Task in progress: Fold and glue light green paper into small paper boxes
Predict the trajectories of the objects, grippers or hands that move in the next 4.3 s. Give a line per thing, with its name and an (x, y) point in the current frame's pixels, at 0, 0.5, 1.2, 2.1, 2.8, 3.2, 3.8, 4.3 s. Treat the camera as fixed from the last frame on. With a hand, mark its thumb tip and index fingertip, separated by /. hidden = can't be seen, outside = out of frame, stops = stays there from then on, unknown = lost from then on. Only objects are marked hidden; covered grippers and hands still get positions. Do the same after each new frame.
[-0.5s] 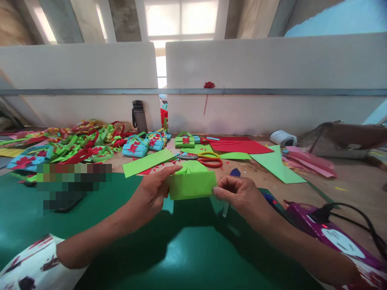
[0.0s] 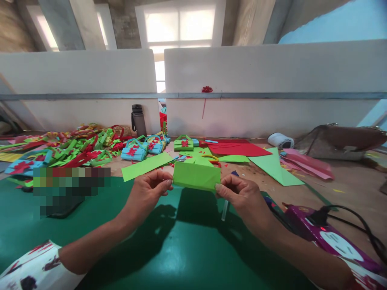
folded light green paper box: (197, 176) (193, 179) (191, 183) (186, 195) (191, 183) (194, 176) (193, 178) (198, 183)
left hand: (175, 180)/(173, 182) (182, 193)/(171, 159) (186, 196)/(180, 167) (177, 209)/(178, 186) (176, 197)/(170, 168) (170, 187)/(168, 191) (176, 191)/(173, 195) (166, 193)/(170, 201)
right hand: (215, 184)/(220, 194) (211, 188)/(219, 196) (209, 193)/(213, 197) (207, 209)/(210, 209) (211, 198)/(218, 202) (213, 191)/(219, 197) (216, 191)/(221, 199) (216, 180)/(211, 187)

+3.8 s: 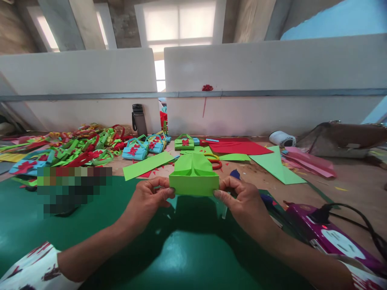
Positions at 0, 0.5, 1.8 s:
folded light green paper box: (193, 177) (198, 181) (190, 200)
left hand: (177, 190)/(174, 194) (167, 192)/(171, 199) (182, 199)/(188, 196)
right hand: (216, 190)/(222, 197) (217, 179)/(211, 186) (208, 218)/(199, 206)

